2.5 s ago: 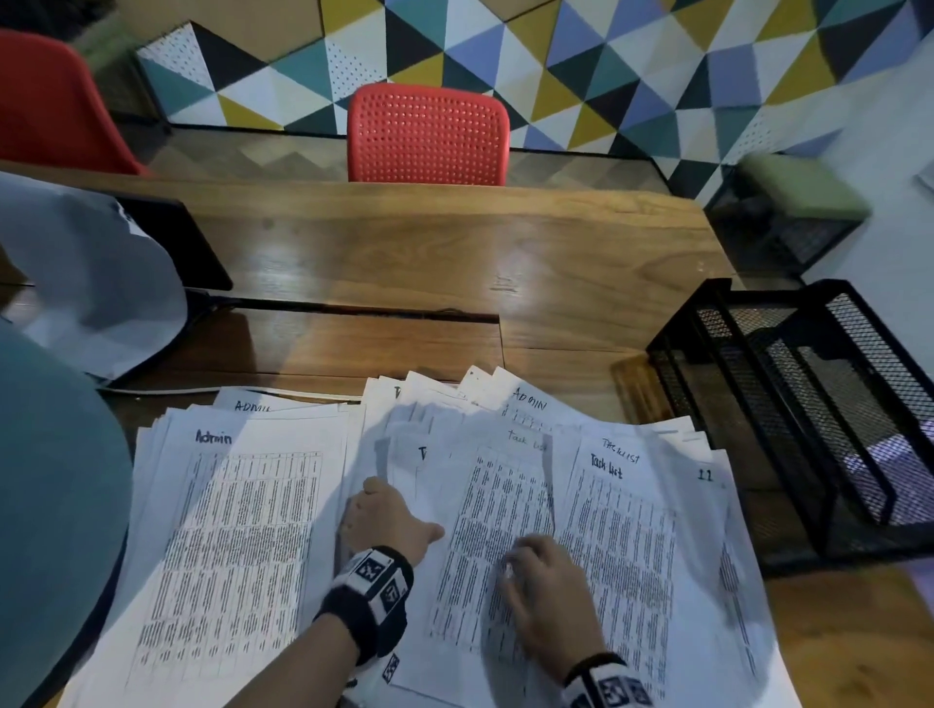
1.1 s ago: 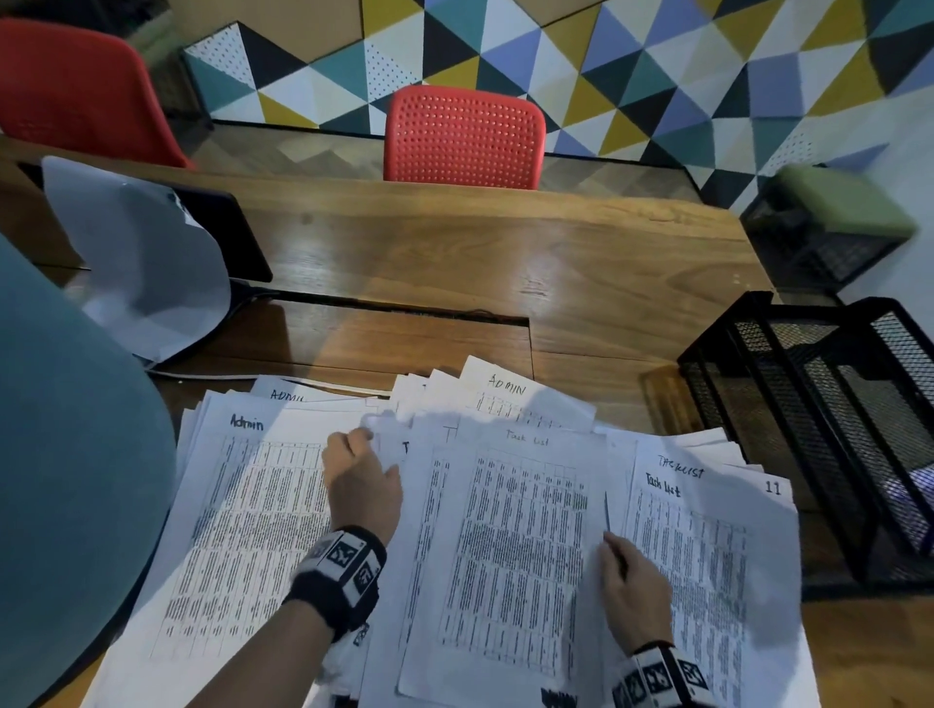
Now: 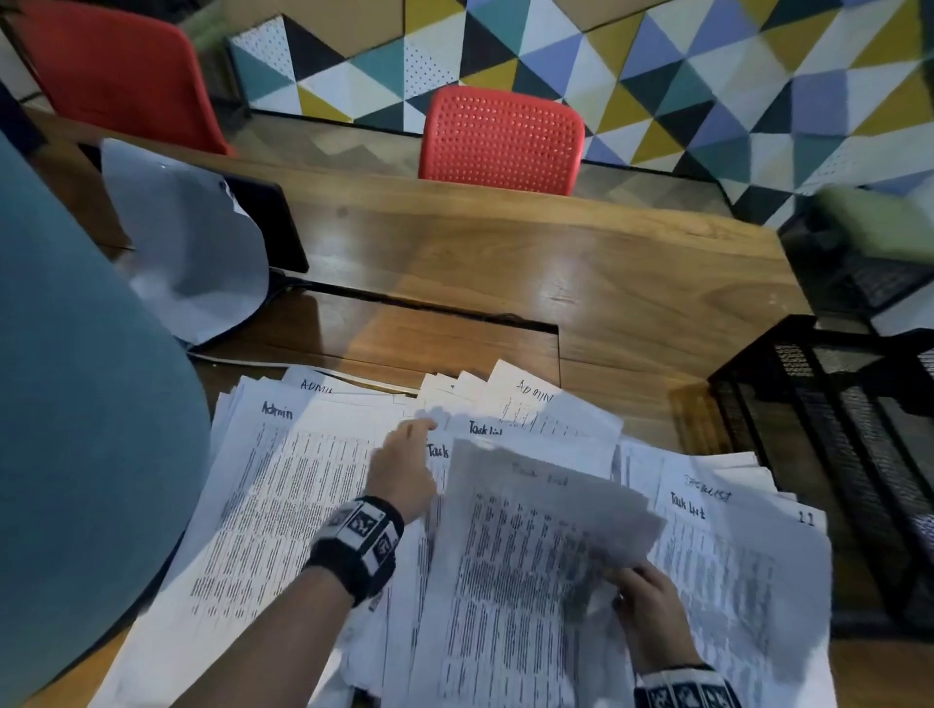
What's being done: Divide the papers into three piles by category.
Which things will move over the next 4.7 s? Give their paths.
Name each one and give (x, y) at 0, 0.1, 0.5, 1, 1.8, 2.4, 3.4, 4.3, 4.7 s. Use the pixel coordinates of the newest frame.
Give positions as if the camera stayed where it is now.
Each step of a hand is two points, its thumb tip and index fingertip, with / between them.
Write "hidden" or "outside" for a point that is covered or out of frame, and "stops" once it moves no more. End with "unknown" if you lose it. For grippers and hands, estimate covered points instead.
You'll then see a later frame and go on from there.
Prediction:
Task list sheets with faint heading: (525, 584) (522, 593) (538, 581) (534, 574) (535, 578) (543, 578) (535, 597) (548, 586) (542, 604)
left hand: (417, 465)/(436, 424) (421, 456)/(424, 422) (449, 452)/(454, 453) (506, 478)/(509, 493) (495, 483)/(480, 488) (465, 506)/(475, 514) (492, 465)/(492, 524) (482, 500)/(481, 520) (442, 466)/(427, 451)
right hand: (603, 574)/(597, 562) (610, 580)/(601, 575) (598, 561)/(594, 550) (602, 556)/(605, 559) (599, 562)/(595, 540) (606, 559)/(614, 542) (586, 576)/(593, 541) (609, 545)/(614, 540) (601, 574)/(597, 577)

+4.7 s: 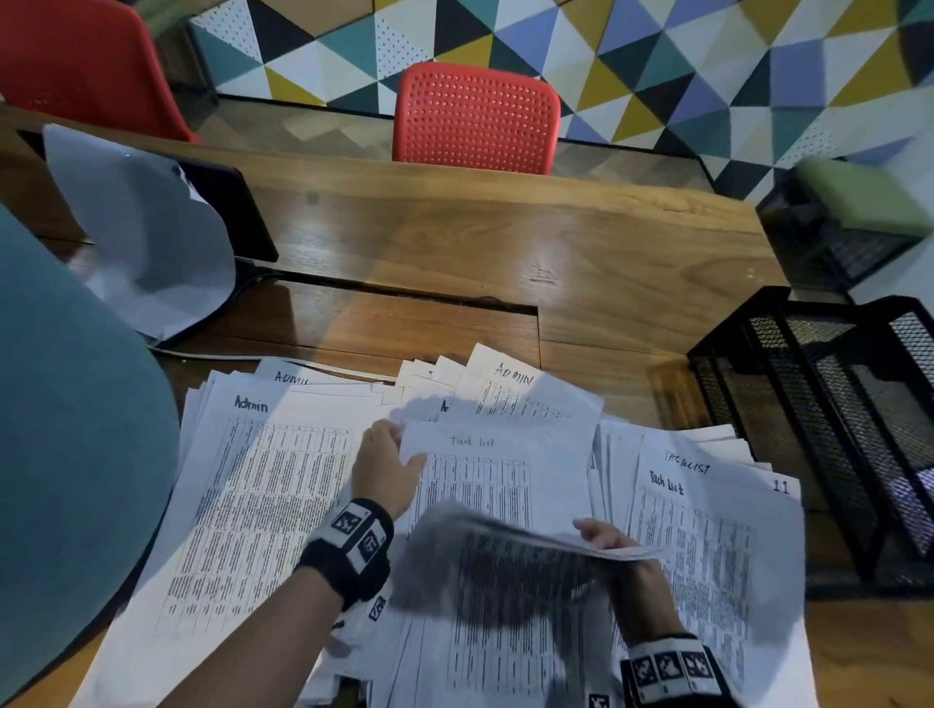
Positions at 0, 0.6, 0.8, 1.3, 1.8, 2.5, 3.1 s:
Task list sheets with faint heading: (525, 584) (529, 579) (538, 594) (635, 521) (705, 559) stops
Admin sheets with bold heading: hidden (497, 494) (497, 494) (497, 494) (488, 543) (480, 531) (489, 551)
left hand: (422, 453)/(406, 438) (440, 436)/(456, 472) (453, 463)/(428, 452) (445, 487)/(438, 488) (451, 481)/(438, 459) (409, 460)/(405, 472) (458, 519)/(463, 515)
right hand: (581, 552)/(579, 555) (590, 563)/(573, 531) (582, 535)/(574, 523) (717, 518)/(714, 511) (620, 493)/(658, 467) (563, 508)/(575, 529) (546, 540)/(566, 503)

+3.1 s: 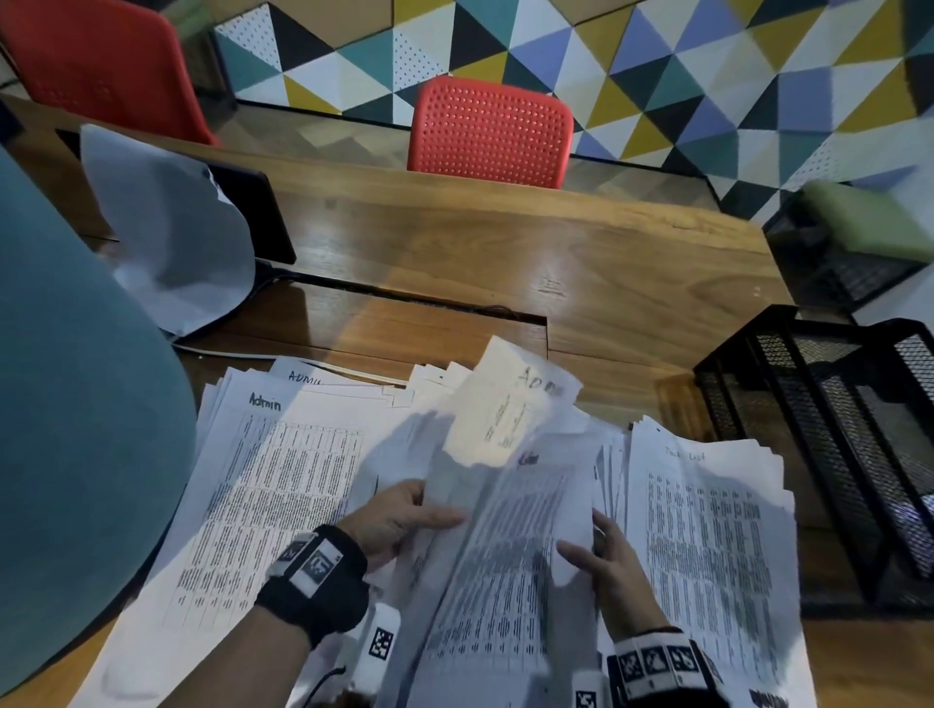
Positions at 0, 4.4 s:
Admin sheets with bold heading: (496, 555) (513, 570)
left hand: (469, 520)/(471, 518) (480, 480)/(451, 520)
right hand: (552, 546)/(572, 511) (593, 558)/(591, 549)

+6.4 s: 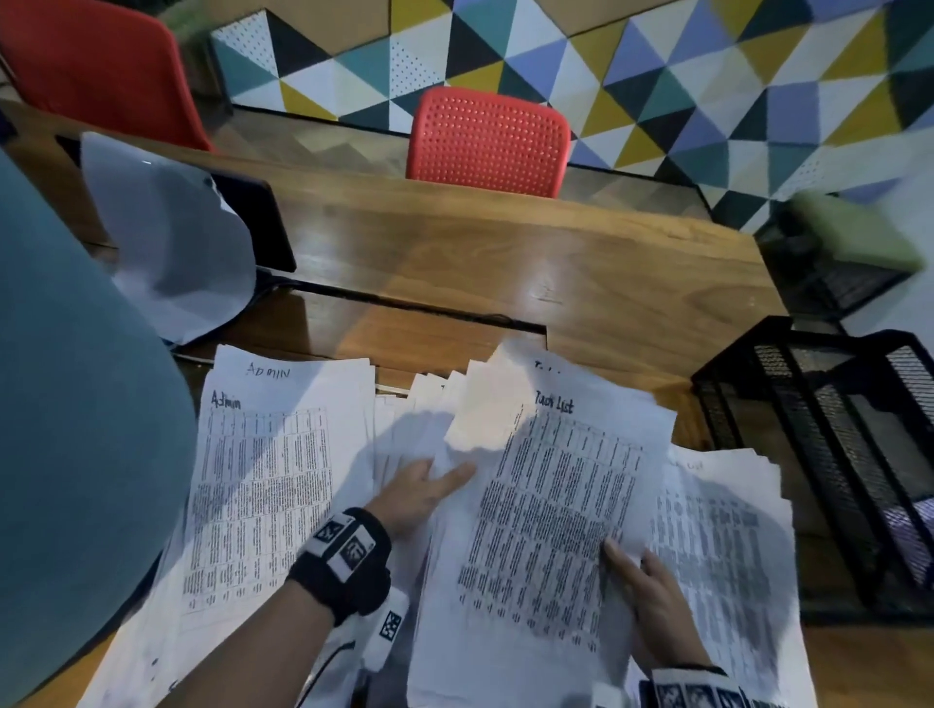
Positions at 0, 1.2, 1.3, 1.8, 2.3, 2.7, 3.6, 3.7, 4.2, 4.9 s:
Task list sheets with black heading: (547, 523) (530, 551) (536, 552) (542, 577) (524, 560) (521, 568) (702, 503) (695, 464) (696, 485) (714, 559)
Task list sheets with blue heading: hidden hidden hidden hidden hidden hidden (512, 603) (512, 603) (512, 603) (505, 567)
left hand: (468, 461)/(459, 465) (441, 479)/(428, 490) (437, 475)/(415, 480) (442, 486)/(437, 470) (439, 479)/(448, 472) (469, 498)/(462, 490) (585, 495)/(573, 495) (561, 469)/(548, 482) (470, 496)/(435, 475) (456, 491)/(443, 486)
right hand: (597, 547)/(587, 544) (587, 546)/(589, 537) (592, 548)/(596, 548) (625, 529)/(609, 542) (584, 555)/(595, 558) (569, 553)/(597, 527) (672, 528)/(672, 508) (644, 515)/(649, 500) (746, 522)/(754, 519) (563, 538)/(600, 520)

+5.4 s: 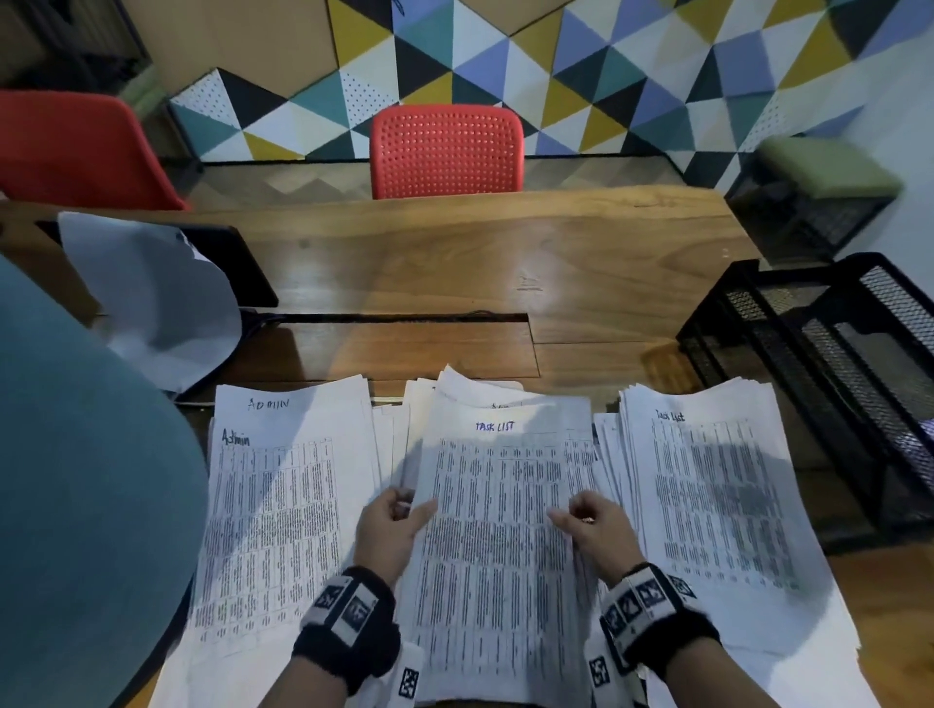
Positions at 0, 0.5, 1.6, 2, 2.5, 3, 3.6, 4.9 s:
Task list sheets with blue heading: (496, 555) (559, 520) (648, 532) (702, 541) (728, 528) stops
Admin sheets numbered 13: hidden hidden (575, 492) (575, 492) (579, 503) (606, 472) (593, 514) (570, 533)
left hand: (435, 498)/(424, 503) (453, 476)/(420, 456) (481, 476)/(481, 493) (479, 524)/(441, 505) (480, 486)/(474, 469) (459, 462)/(470, 491) (457, 491)/(459, 495) (463, 497)/(449, 488)
right hand: (549, 510)/(569, 523) (621, 500)/(612, 499) (706, 486)/(709, 504) (711, 479)/(737, 455) (576, 530)/(584, 528) (597, 467)/(595, 480) (619, 505)/(615, 496) (593, 523)/(607, 517)

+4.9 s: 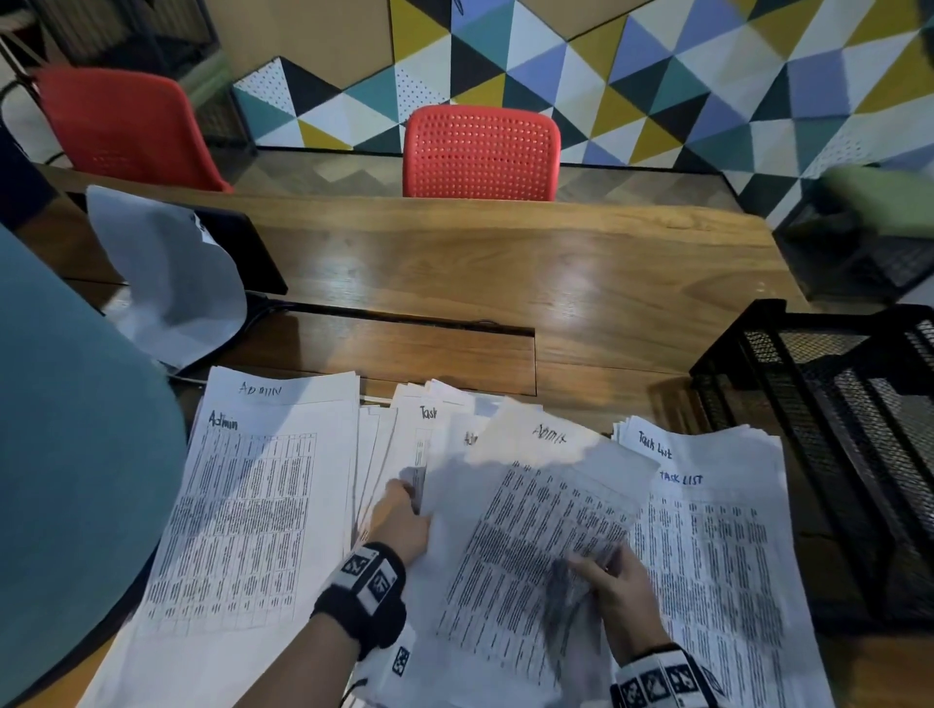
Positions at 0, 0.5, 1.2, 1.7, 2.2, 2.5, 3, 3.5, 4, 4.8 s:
Admin sheets numbered 13: (525, 569) (525, 575) (265, 571) (236, 557) stops
Task list sheets with black heading: (416, 438) (416, 438) (416, 438) (472, 520) (485, 555) (486, 535) (518, 536) (512, 547) (682, 567) (687, 562)
Admin sheets with small heading: hidden hidden hidden (363, 466) (363, 466) (363, 466) (363, 466) (363, 466) (363, 466) (399, 518)
left hand: (432, 510)/(420, 500) (460, 487)/(467, 494) (192, 525)/(194, 494) (387, 503)/(380, 479) (409, 483)/(401, 486) (407, 490)/(402, 480) (400, 485)/(394, 480) (432, 495)/(422, 487) (423, 513)/(388, 478) (427, 518)/(418, 514)
right hand: (557, 560)/(576, 556) (565, 541)/(586, 535) (495, 539)/(547, 533) (549, 533)/(554, 560) (557, 575)/(561, 568) (556, 537)/(562, 572) (603, 536)/(619, 571) (578, 566)/(578, 538) (744, 581)/(790, 570) (524, 504)/(552, 520)

